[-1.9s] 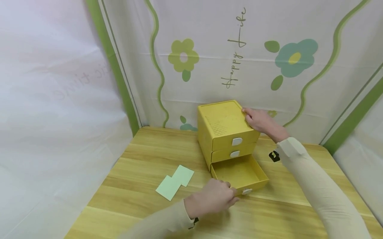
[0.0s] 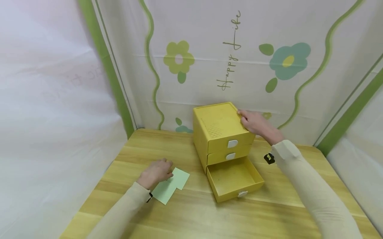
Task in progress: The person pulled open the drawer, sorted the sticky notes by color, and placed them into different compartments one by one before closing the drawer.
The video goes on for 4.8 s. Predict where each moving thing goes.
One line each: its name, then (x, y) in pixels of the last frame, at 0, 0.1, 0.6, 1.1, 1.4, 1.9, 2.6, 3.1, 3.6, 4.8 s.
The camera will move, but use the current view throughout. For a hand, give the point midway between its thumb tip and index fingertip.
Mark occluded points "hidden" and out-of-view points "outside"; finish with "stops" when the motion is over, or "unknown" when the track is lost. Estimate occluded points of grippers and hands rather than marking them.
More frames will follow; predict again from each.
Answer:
light green sticky note pad: (165, 191) (165, 191) (165, 191) (165, 191) (165, 189) (163, 190) (165, 189) (170, 188) (174, 185) (205, 174)
left hand: (170, 175) (168, 177) (163, 182) (163, 184) (164, 185) (164, 184) (163, 183) (164, 181) (169, 177) (201, 172)

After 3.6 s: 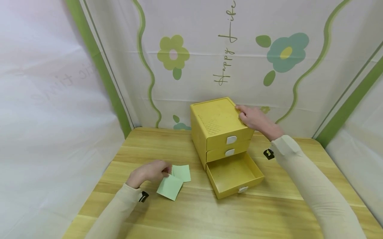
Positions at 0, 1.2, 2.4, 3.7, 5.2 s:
light green sticky note pad: (170, 187) (206, 175) (235, 168) (242, 177) (238, 177)
left hand: (167, 177) (199, 171) (228, 165) (235, 178) (231, 177)

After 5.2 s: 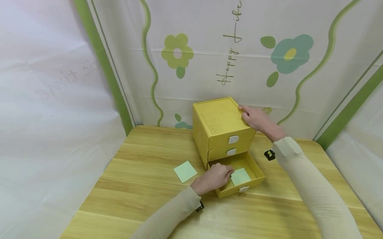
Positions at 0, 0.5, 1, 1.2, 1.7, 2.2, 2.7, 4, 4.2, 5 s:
left hand: (233, 176) (231, 171) (219, 166) (212, 164) (190, 153) (173, 150) (170, 159) (176, 168) (177, 169) (177, 171)

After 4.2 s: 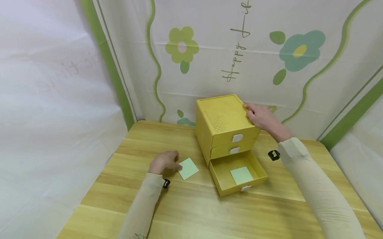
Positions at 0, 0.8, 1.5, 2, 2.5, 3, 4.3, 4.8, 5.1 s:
light green sticky note pad: (188, 169) (186, 169) (189, 166) (195, 166) (207, 166) (223, 169) (230, 175) (229, 176) (230, 178)
left hand: (179, 167) (179, 169) (184, 161) (191, 160) (201, 160) (216, 166) (224, 173) (221, 175) (220, 175)

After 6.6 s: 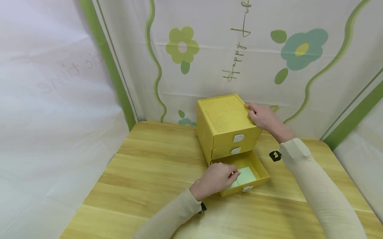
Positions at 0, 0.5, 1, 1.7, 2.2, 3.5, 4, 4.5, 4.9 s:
left hand: (239, 176) (247, 192) (245, 195) (245, 198) (248, 194) (247, 194) (246, 191) stops

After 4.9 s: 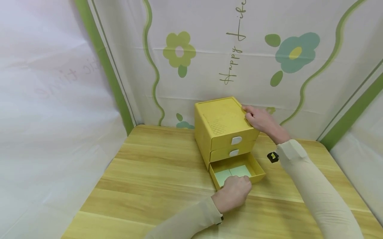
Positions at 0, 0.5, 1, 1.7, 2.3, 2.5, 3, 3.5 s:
yellow plastic drawer with white handle: (236, 171) (235, 170) (234, 168) (233, 165) (233, 164) stops
left hand: (243, 192) (241, 188) (238, 183) (236, 176) (234, 170) (234, 169) stops

